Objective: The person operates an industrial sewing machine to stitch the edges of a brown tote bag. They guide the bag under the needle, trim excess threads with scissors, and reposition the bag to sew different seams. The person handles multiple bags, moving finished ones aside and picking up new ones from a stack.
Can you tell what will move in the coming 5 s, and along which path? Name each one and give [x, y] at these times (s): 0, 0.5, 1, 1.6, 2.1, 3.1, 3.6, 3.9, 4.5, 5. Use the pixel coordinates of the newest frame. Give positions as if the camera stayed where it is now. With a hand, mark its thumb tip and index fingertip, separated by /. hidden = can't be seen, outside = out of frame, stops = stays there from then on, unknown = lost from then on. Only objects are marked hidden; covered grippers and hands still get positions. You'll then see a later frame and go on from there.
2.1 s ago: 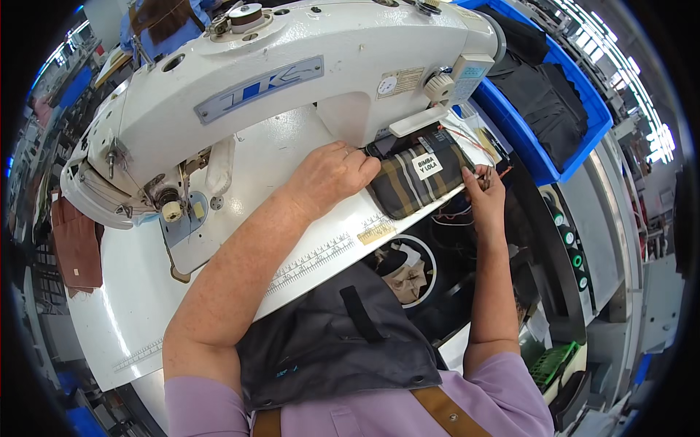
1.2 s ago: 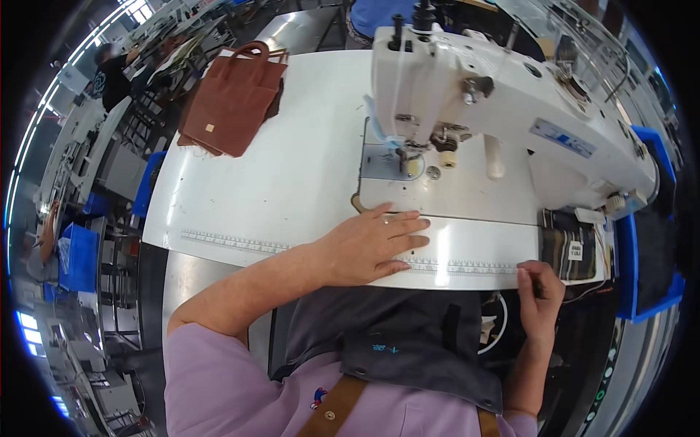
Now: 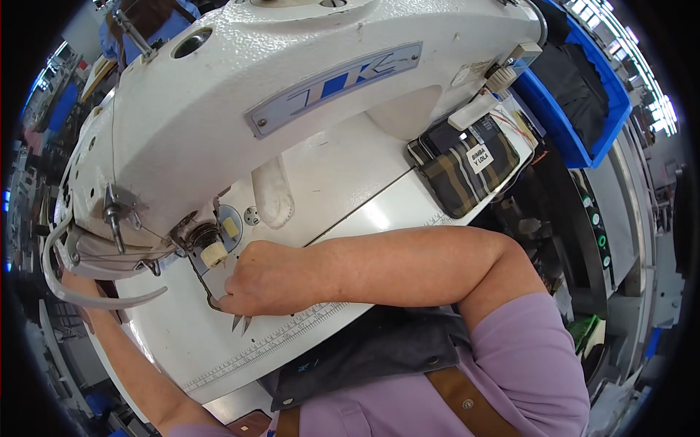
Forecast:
brown tote bag panel with handle: [72, 288] [65, 291] [130, 389] [217, 353] [219, 349] [214, 330] [214, 329] [213, 330] [213, 329] [219, 324]
thread snips: [242, 319] [243, 301] [263, 293] [288, 250] [300, 281] [261, 239] [258, 249] [258, 249] [257, 248] [248, 250]
left hand: [73, 256]/[65, 254] [28, 275]/[31, 278] [81, 360]/[71, 340] [262, 307]/[244, 286] [254, 291]/[246, 288] [242, 265]/[235, 266] [238, 263]/[228, 263] [240, 263]/[232, 267] [239, 262]/[231, 268] [238, 279]/[225, 258]
right hand: [247, 303]/[237, 299] [244, 294]/[241, 291] [252, 297]/[244, 290] [285, 266]/[271, 246] [289, 278]/[267, 271] [266, 244]/[252, 232] [269, 251]/[258, 247] [271, 249]/[259, 246] [267, 249]/[261, 245] [263, 251]/[256, 246]

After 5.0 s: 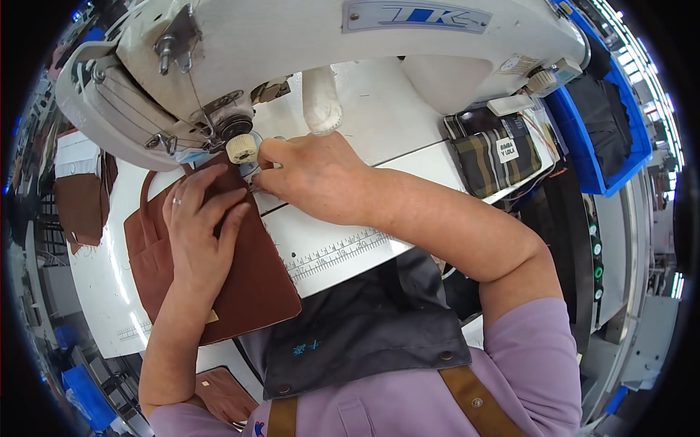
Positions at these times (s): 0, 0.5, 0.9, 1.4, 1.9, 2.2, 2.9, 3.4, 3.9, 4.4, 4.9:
brown tote bag panel with handle: [210, 253] [207, 256] [203, 244] [196, 231] [196, 228] [195, 228] stops
thread snips: [260, 184] [267, 179] [265, 162] [258, 150] [263, 143] [263, 143] [288, 147] [293, 150] [283, 147] [256, 174] [276, 156]
left hand: [241, 212]/[234, 187] [257, 225]/[247, 188] [256, 203]/[242, 169] [245, 191]/[236, 159] [245, 184]/[236, 154] [244, 182]/[236, 153] [244, 179]/[234, 152] [242, 175]/[232, 150] [261, 197]/[239, 196] [234, 199]/[226, 200] [250, 207]/[243, 180]
right hand: [276, 187]/[270, 181] [278, 183]/[275, 175] [271, 163]/[273, 155] [264, 156]/[261, 144] [262, 153]/[262, 138] [265, 152]/[262, 137] [277, 151]/[286, 137] [273, 152]/[285, 141] [271, 156]/[274, 137] [270, 177]/[263, 167] [280, 174]/[272, 170]

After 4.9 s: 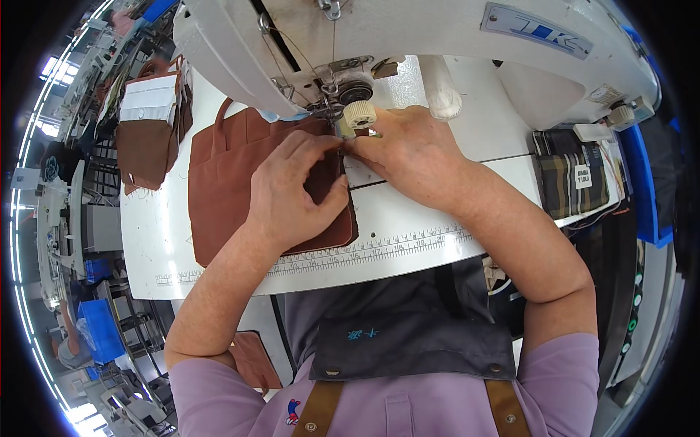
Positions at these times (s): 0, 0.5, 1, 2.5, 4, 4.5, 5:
brown tote bag panel with handle: [270, 184] [269, 183] [269, 183] [266, 182] [260, 156] stops
thread snips: [370, 134] [374, 135] [372, 135] [379, 148] [384, 149] [392, 197] [391, 213]
left hand: [335, 179]/[333, 151] [341, 195]/[334, 152] [337, 188]/[328, 176] [354, 236]/[341, 163] [338, 197]/[329, 132] [327, 206]/[331, 195] [326, 204]/[337, 194]
right hand: [371, 153]/[364, 148] [365, 156]/[360, 146] [367, 159]/[361, 149] [375, 156]/[364, 142] [372, 145]/[373, 133] [376, 187]/[358, 176] [369, 209]/[367, 197]

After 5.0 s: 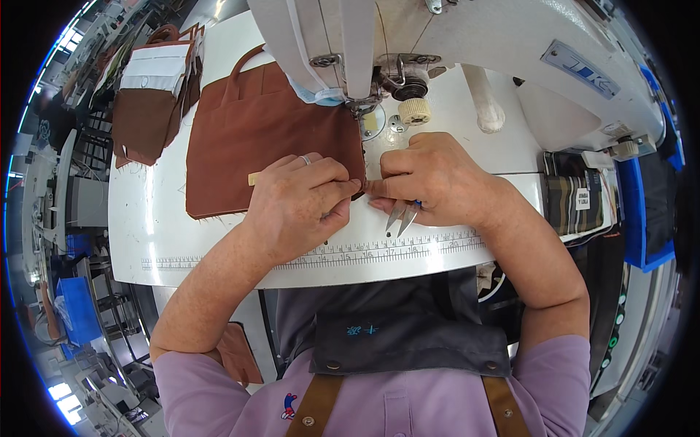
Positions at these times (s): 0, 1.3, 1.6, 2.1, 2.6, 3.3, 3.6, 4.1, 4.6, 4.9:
thread snips: [404, 214] [394, 218] [397, 207] [384, 210] [394, 216] [397, 189] [404, 206] [393, 193] [394, 202] [390, 209]
left hand: [337, 198]/[352, 189] [339, 203]/[340, 196] [337, 197]/[339, 188] [325, 190]/[345, 165] [320, 198]/[351, 188] [318, 195]/[354, 185] [331, 194]/[353, 182] [335, 187]/[338, 173] [327, 181]/[337, 173] [341, 197]/[348, 179]
right hand: [382, 208]/[381, 195] [383, 194]/[370, 184] [379, 192]/[367, 175] [377, 184]/[373, 179] [380, 196]/[374, 186] [387, 175]/[378, 156] [382, 199]/[372, 176] [376, 183]/[375, 169] [380, 188]/[373, 178] [380, 187]/[367, 178]

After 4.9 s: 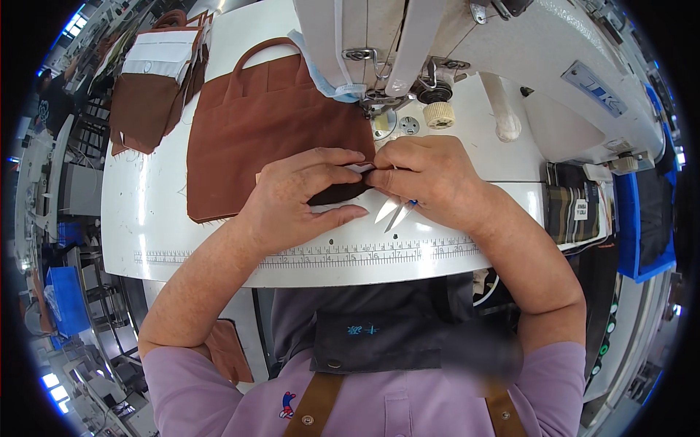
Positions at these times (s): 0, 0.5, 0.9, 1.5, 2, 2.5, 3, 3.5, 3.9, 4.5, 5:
brown tote bag panel with handle: [279, 134] [280, 132] [281, 132] [278, 133] [280, 133] [277, 114] [270, 91] [259, 132] [266, 183] [265, 182] [299, 215]
thread snips: [396, 211] [400, 207] [403, 213] [402, 204] [401, 218] [405, 185] [398, 165] [397, 163] [395, 162] [397, 161] [392, 158]
left hand: [347, 196]/[356, 178] [343, 189]/[354, 180] [345, 190]/[345, 188] [344, 189]/[345, 189] [311, 200]/[359, 194] [318, 170]/[361, 166] [312, 124]/[354, 122] [327, 157]/[356, 124] [346, 185]/[362, 134] [348, 171]/[361, 124] [378, 198]/[360, 124]
right hand: [387, 188]/[375, 178] [383, 183]/[383, 180] [388, 183]/[389, 179] [386, 186]/[386, 178] [384, 198]/[384, 191] [388, 176]/[383, 160] [388, 158]/[382, 132] [387, 158]/[379, 127] [392, 157]/[375, 129] [387, 155]/[380, 130] [388, 153]/[377, 128]

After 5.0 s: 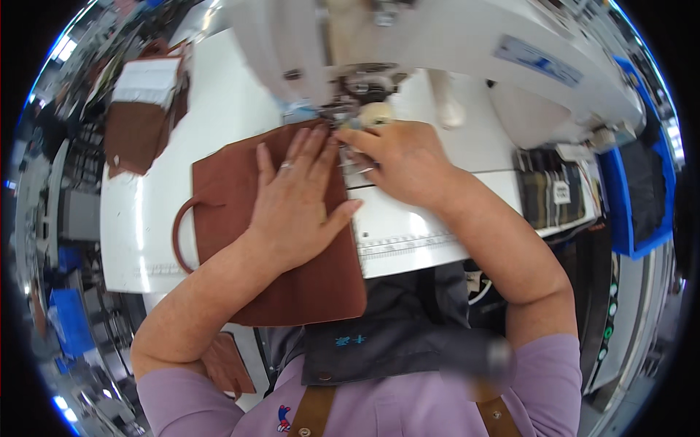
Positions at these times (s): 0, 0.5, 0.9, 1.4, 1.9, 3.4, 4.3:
thread snips: [362, 164] [343, 165] [346, 168] [374, 170] [405, 304] [380, 302] [374, 294]
left hand: [352, 202]/[329, 136] [339, 199]/[319, 136] [338, 196]/[321, 133] [300, 170]/[284, 116] [337, 294]/[333, 231] [333, 304]/[334, 295] [325, 299]/[333, 294]
right hand: [358, 160]/[345, 137] [350, 161]/[335, 133] [347, 162]/[344, 138] [367, 160]/[364, 145] [375, 305]/[371, 291] [348, 304]/[346, 312] [340, 300]/[343, 306]

